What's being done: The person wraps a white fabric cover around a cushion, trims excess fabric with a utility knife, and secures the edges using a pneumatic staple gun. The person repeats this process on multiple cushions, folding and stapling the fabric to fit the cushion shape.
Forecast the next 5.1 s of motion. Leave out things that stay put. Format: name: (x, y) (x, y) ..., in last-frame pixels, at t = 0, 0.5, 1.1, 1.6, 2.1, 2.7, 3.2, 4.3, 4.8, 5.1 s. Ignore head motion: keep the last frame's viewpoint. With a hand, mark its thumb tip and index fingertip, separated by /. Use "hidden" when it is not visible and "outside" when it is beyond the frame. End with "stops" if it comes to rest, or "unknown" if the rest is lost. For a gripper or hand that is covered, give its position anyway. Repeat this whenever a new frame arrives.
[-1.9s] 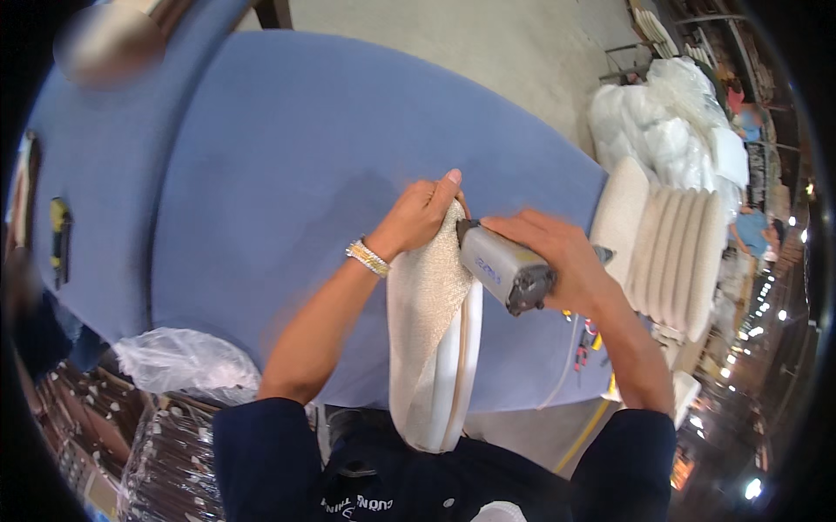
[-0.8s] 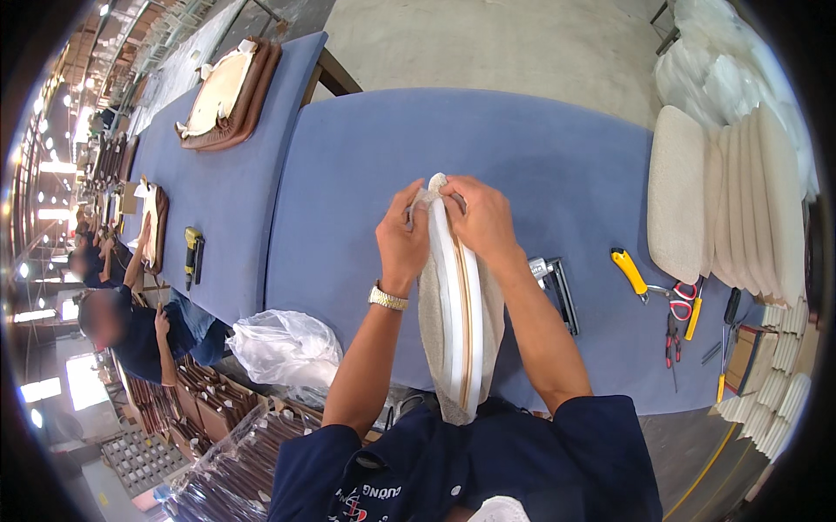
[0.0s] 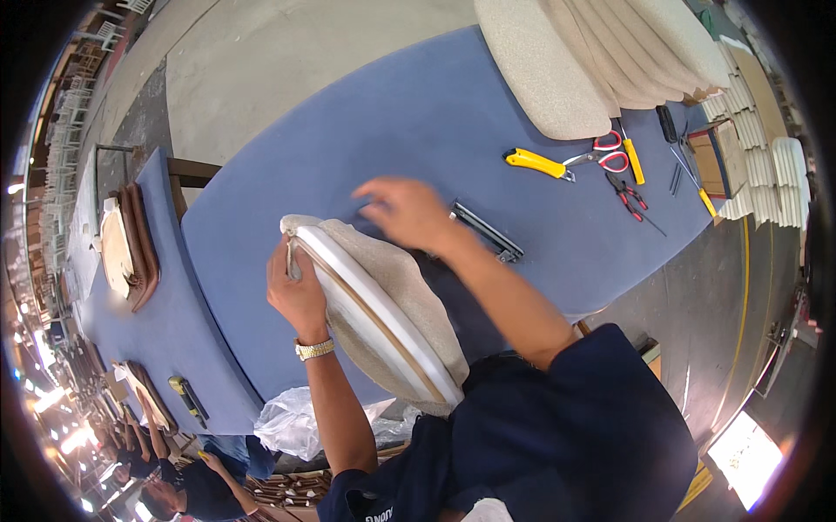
beige fabric-covered cushion: (381, 313) (389, 305) (395, 301) (394, 301) (397, 286) (399, 294) (391, 298) (351, 284) stops
silver pneumatic staple gun: (483, 232) (483, 232) (471, 241) (513, 234) stops
yellow utility knife: (538, 163) (538, 163) (538, 163) (538, 163) (538, 163) (487, 156) (314, 208) (265, 247) (272, 241) (277, 239)
left hand: (307, 253)/(293, 235) (324, 235)/(316, 212) (325, 230)/(314, 210) (314, 241)/(299, 218) (333, 224)/(319, 200) (348, 230)/(326, 202) (343, 237)/(316, 204) (332, 256)/(309, 231) (323, 256)/(306, 238) (321, 257)/(310, 242)
right hand: (368, 212)/(361, 195) (558, 161)/(557, 151) (485, 255)/(492, 223) (538, 212)/(542, 183) (544, 141)/(548, 129) (522, 149)/(523, 133) (361, 117)/(360, 108) (322, 234)/(313, 225) stops

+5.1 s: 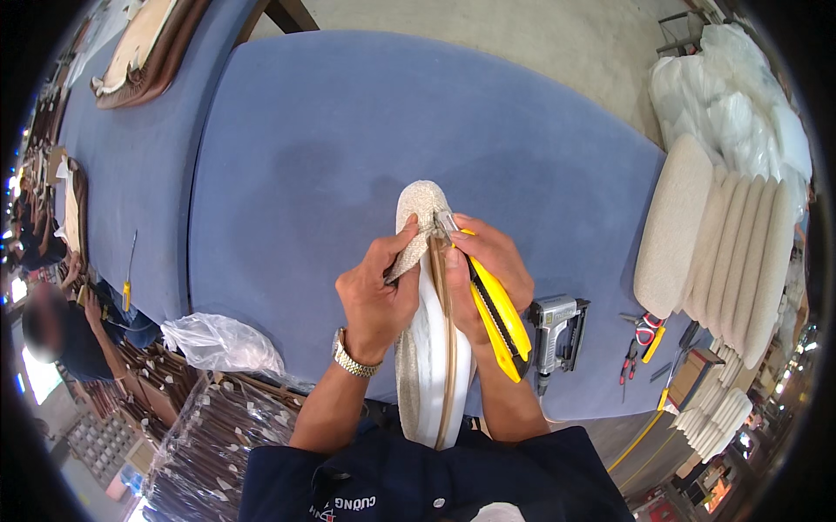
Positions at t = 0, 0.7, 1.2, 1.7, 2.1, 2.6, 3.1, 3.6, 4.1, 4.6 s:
beige fabric-covered cushion: (432, 316) (436, 317) (435, 320) (429, 325) (435, 324) (439, 326) (443, 325) (419, 333) (378, 320) (385, 317)
yellow utility knife: (494, 308) (505, 304) (503, 310) (501, 326) (513, 317) (513, 283) (577, 248) (585, 275) stops
left hand: (406, 253)/(409, 231) (416, 255)/(417, 227) (412, 251)/(411, 224) (409, 236)/(409, 215) (411, 228)/(410, 213) (431, 243)/(441, 212) (418, 221)/(408, 225) (423, 127)/(423, 174) (215, 369)/(221, 337) (382, 366)/(396, 337)
right hand: (449, 249)/(457, 234) (463, 249)/(458, 235) (461, 253)/(458, 240) (459, 262)/(460, 252) (464, 250)/(470, 218) (458, 235)/(466, 214) (561, 259)/(573, 258) (435, 282)/(439, 267) (333, 408)/(323, 397) (463, 323)/(482, 299)

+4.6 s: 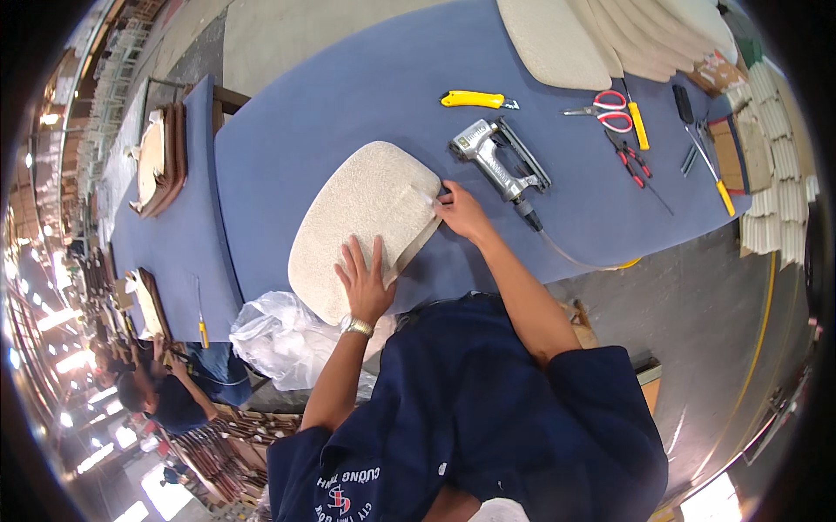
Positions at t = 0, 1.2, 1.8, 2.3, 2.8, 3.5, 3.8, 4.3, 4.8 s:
beige fabric-covered cushion: (363, 228) (405, 217) (369, 191) (375, 179) (404, 198) (375, 185) (359, 162) (351, 162) (328, 166)
left hand: (390, 280)/(373, 237) (340, 93)/(360, 94) (355, 92)/(371, 112) (356, 94)/(367, 96) (376, 103)/(372, 100) (369, 118)/(369, 109) (347, 118)/(348, 121) (331, 131)/(331, 136) (306, 156)/(310, 158)
right hand: (436, 210)/(443, 186) (382, 124)/(385, 122) (364, 121)/(364, 115) (375, 109)/(372, 101) (392, 96)/(396, 89) (365, 113)/(362, 108) (369, 124)/(358, 111) (349, 97)/(343, 104) (317, 134)/(319, 127)

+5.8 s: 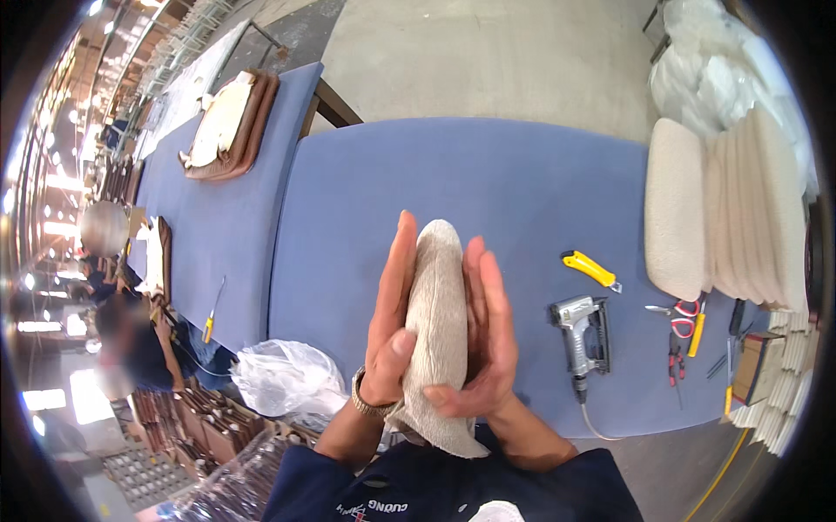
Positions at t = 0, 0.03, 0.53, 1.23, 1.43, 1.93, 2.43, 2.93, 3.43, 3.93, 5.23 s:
beige fabric-covered cushion: (438, 333) (436, 349) (418, 452) (406, 428) (444, 379) (464, 330) (468, 308) (480, 304) (480, 300) (471, 301) (473, 285)
left hand: (399, 338)/(409, 226) (401, 368)/(406, 241) (411, 504)/(380, 365) (388, 416)/(379, 350) (419, 274)/(446, 223) (466, 220)/(486, 209) (477, 235)/(480, 223) (487, 222)/(487, 230) (475, 212)/(486, 222) (487, 230)/(502, 212) (464, 231)/(464, 222)
right hand: (420, 394)/(485, 250) (420, 411)/(487, 263) (415, 487)/(439, 394) (411, 424)/(434, 321) (440, 294)/(467, 215) (473, 250)/(492, 219) (493, 253)/(498, 229) (505, 235)/(507, 231) (506, 239)/(505, 229) (498, 259)/(498, 234) (481, 207)/(455, 221)

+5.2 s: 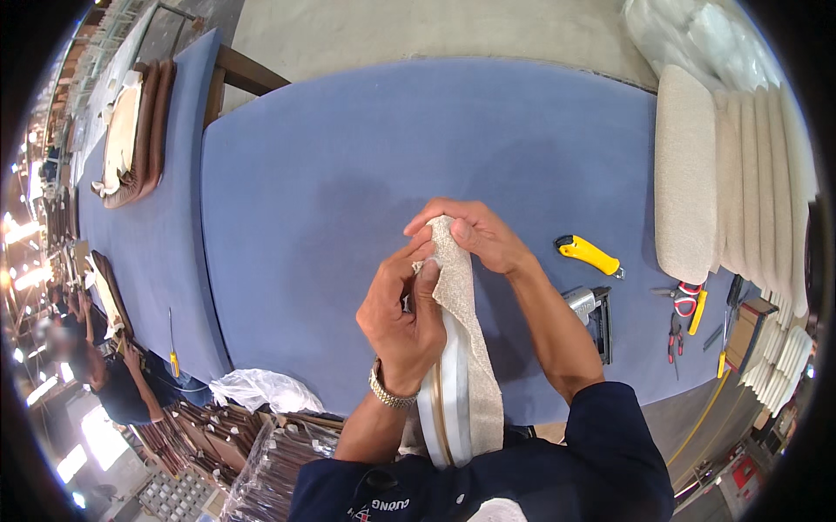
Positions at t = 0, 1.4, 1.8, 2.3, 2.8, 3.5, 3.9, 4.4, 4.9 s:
beige fabric-covered cushion: (451, 342) (457, 341) (458, 346) (446, 359) (445, 347) (455, 333) (457, 329) (460, 319) (456, 307)
silver pneumatic staple gun: (592, 318) (592, 318) (592, 318) (583, 310) (551, 315) (544, 309) (550, 315) (548, 304) (560, 308)
left hand: (429, 263)/(427, 249) (458, 221)/(475, 200) (460, 247)/(485, 212) (453, 260)/(482, 200) (455, 269)/(483, 198) (511, 185)/(523, 228) (516, 180)/(526, 225) (512, 181)/(525, 226) (499, 266)/(485, 192)
right hand: (451, 228)/(412, 234) (470, 242)/(466, 193) (531, 294)/(557, 251) (573, 334)/(600, 296) (530, 340)/(516, 248) (534, 350)/(501, 242) (540, 348)/(513, 253) (537, 351)/(510, 243) (549, 340)/(521, 251)

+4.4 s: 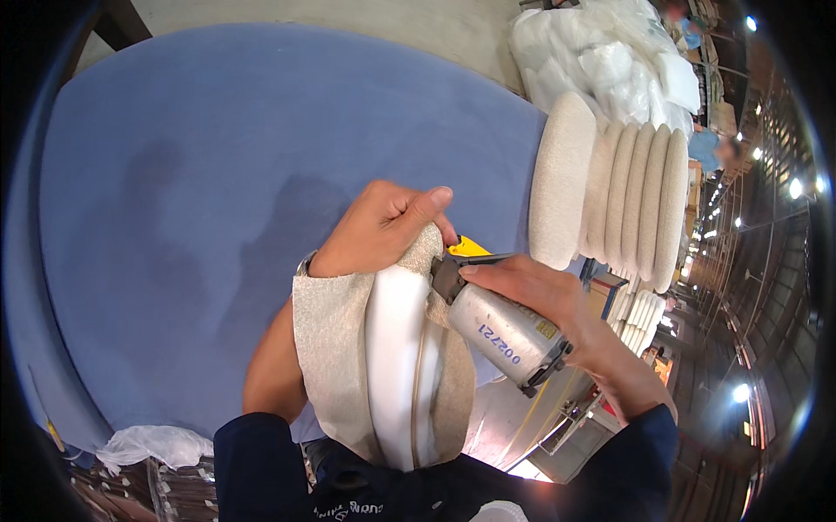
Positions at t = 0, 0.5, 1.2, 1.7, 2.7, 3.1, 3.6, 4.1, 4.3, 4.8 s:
beige fabric-covered cushion: (389, 342) (392, 333) (392, 340) (380, 342) (383, 370) (378, 374) outside outside (306, 499) (282, 448)
silver pneumatic staple gun: (503, 324) (505, 322) (497, 327) (477, 334) (459, 337) (488, 327) (466, 346) stops
left hand: (446, 196)/(444, 238) (433, 286)/(413, 205) (419, 199)/(432, 241) (391, 214)/(392, 240) (376, 180)/(388, 229) (384, 175)/(396, 224) unknown
right hand: (494, 364)/(465, 269) (495, 350)/(470, 275) (486, 359)/(458, 274) (465, 367)/(435, 268) (434, 351)/(424, 276) (472, 336)/(486, 295) (435, 495)/(447, 473) outside (315, 417)/(302, 388) (362, 288)/(347, 290)

